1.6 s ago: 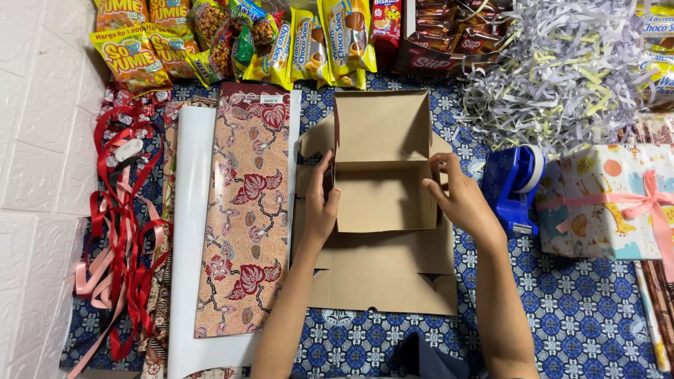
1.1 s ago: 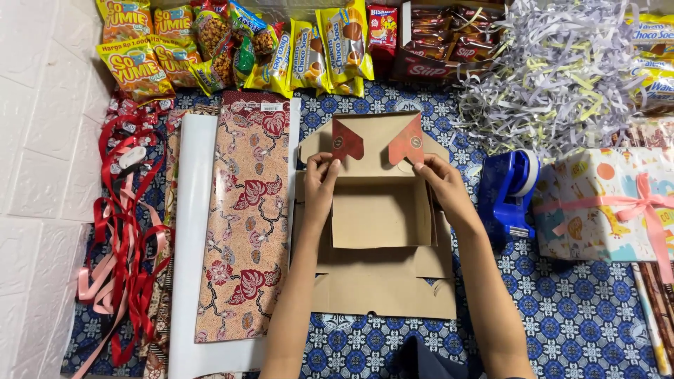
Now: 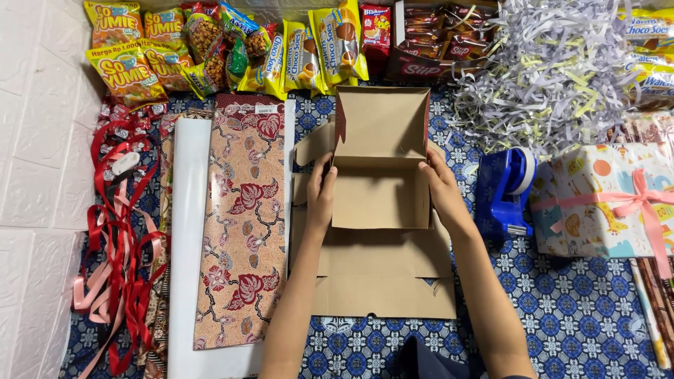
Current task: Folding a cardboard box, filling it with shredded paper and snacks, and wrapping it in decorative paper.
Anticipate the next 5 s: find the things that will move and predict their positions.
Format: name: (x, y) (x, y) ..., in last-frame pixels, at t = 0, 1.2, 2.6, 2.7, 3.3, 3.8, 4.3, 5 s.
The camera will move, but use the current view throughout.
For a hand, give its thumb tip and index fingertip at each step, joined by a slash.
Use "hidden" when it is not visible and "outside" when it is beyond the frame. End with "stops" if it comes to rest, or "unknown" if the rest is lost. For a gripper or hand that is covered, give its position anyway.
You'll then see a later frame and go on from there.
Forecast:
bunch of shredded paper: hidden (579, 32) (383, 188) (383, 188) (383, 188) (375, 188) stops
right hand: (423, 161)/(418, 142) (556, 43)/(595, 21) (469, 137)/(467, 133) (505, 102)/(495, 111) (598, 25)/(596, 34) (378, 203)/(362, 188) (389, 194)/(375, 186) (352, 191)/(345, 183)

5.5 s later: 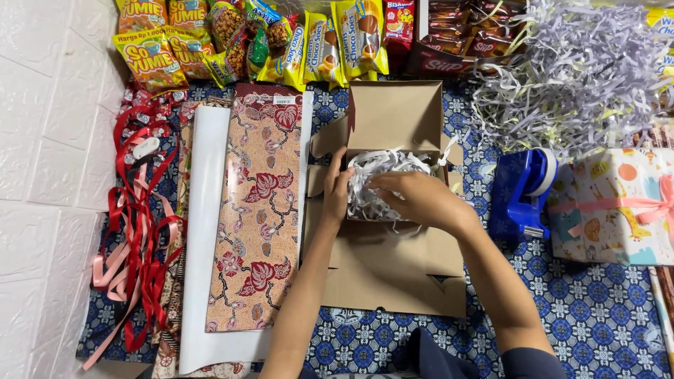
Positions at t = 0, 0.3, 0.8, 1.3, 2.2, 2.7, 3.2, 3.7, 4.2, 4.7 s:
right hand: (381, 192)/(370, 189) (442, 195)/(454, 186) (447, 200)/(450, 187) (432, 180)/(421, 166) (456, 169)/(448, 147) (450, 163)/(451, 159) (423, 192)/(422, 185) (451, 179)/(447, 176) (426, 188)/(421, 184) (409, 187)/(406, 172)

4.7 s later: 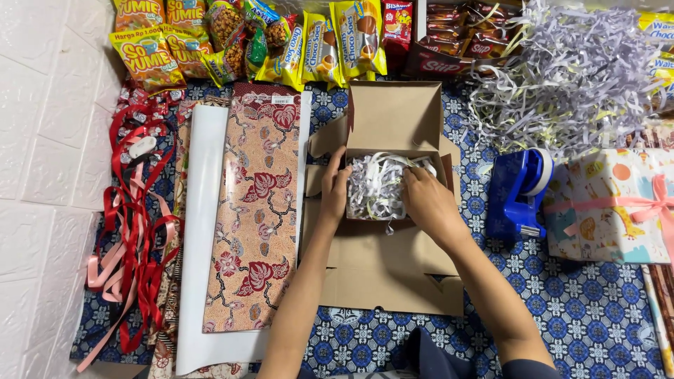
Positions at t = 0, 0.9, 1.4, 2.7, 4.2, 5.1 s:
right hand: (408, 187)/(405, 172) (419, 198)/(417, 194) (378, 186)/(374, 181) (385, 206)/(386, 210) (365, 185)/(361, 181) (403, 178)/(410, 165)

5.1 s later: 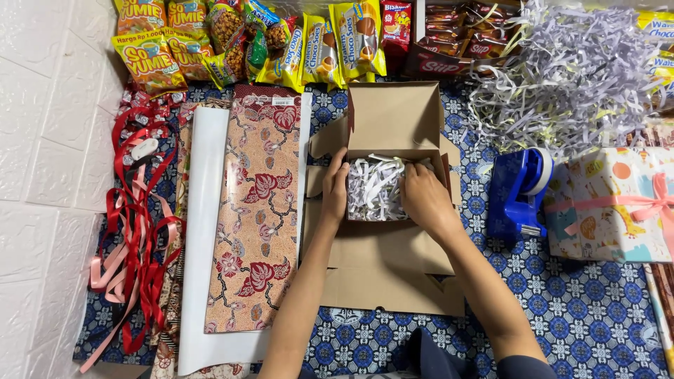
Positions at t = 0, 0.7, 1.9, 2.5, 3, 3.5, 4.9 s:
brown cardboard box with red exterior: (395, 158) (394, 158) (397, 157) (395, 158) (396, 158) (392, 157) (393, 144)
bunch of shredded paper: (386, 187) (388, 188) (394, 188) (388, 189) (390, 187) (377, 191) (407, 177)
yellow So Yumie snack packet: (150, 62) (150, 62) (150, 62) (150, 62) (150, 62) (150, 62) (146, 48)
left hand: (347, 163)/(347, 145) (347, 163)/(346, 145) (351, 163)/(348, 146) (349, 164)/(346, 146) (349, 163)/(346, 146) (344, 160)/(344, 143) (318, 142)/(317, 126)
right hand: (403, 178)/(410, 165) (419, 182)/(421, 180) unknown

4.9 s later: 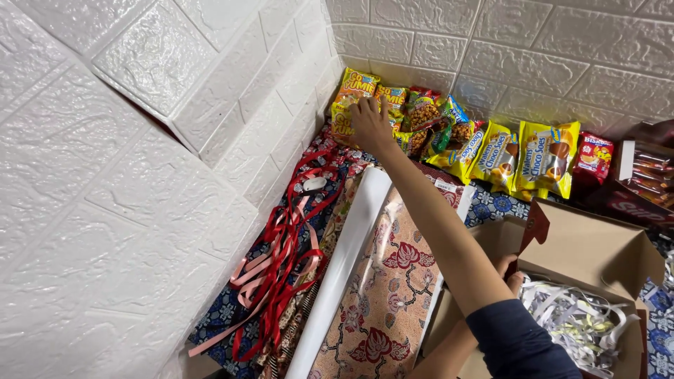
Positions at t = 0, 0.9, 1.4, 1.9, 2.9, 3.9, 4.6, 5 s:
brown cardboard box with red exterior: (577, 290) (562, 291) (574, 295) (574, 296) (553, 302) (551, 302) stops
yellow So Yumie snack packet: (351, 121) (557, 324) (551, 320) (536, 318) (525, 327) (514, 323) stops
left hand: (480, 250)/(480, 234) (509, 274)/(505, 255) (515, 276)/(515, 258) (524, 287)/(515, 263) (505, 291)/(499, 270) (496, 288)/(492, 266) stops
right hand: (355, 134)/(351, 108) (572, 319)/(568, 291) (547, 336)/(545, 303) (529, 335)/(526, 295) (526, 356)/(511, 317) (587, 341)/(574, 312) (585, 342)/(584, 323) (595, 316)/(585, 296)

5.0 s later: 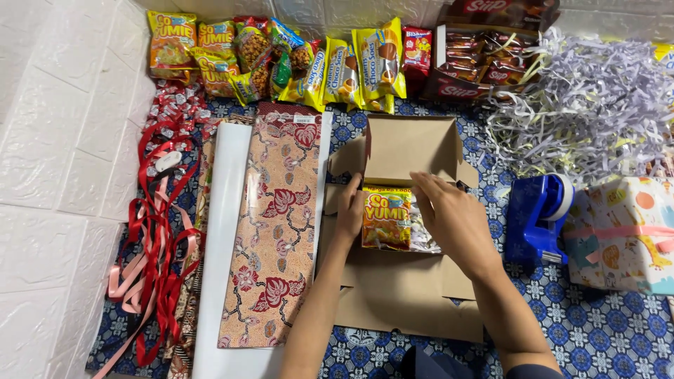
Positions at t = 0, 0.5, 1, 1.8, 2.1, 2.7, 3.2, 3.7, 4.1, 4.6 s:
green peanut snack packet: (273, 72) (254, 74) (274, 49) (422, 202) (423, 203) (423, 201) (421, 198) (423, 198) stops
left hand: (367, 190)/(361, 172) (363, 189)/(368, 169) (360, 192)/(359, 197) (364, 187)/(355, 172) (365, 188)/(356, 174) (363, 188)/(355, 172) (363, 188)/(355, 174) (361, 189)/(355, 174) (359, 190)/(354, 175) (360, 186)/(367, 190)
right hand: (414, 188)/(411, 174) (257, 83)/(254, 65) (271, 49)/(270, 41) (434, 206)/(432, 186) (432, 205)/(429, 191) (427, 213)/(423, 186) (422, 214)/(422, 182) (425, 217)/(425, 186) (424, 215)/(424, 191) (484, 62)/(477, 56)

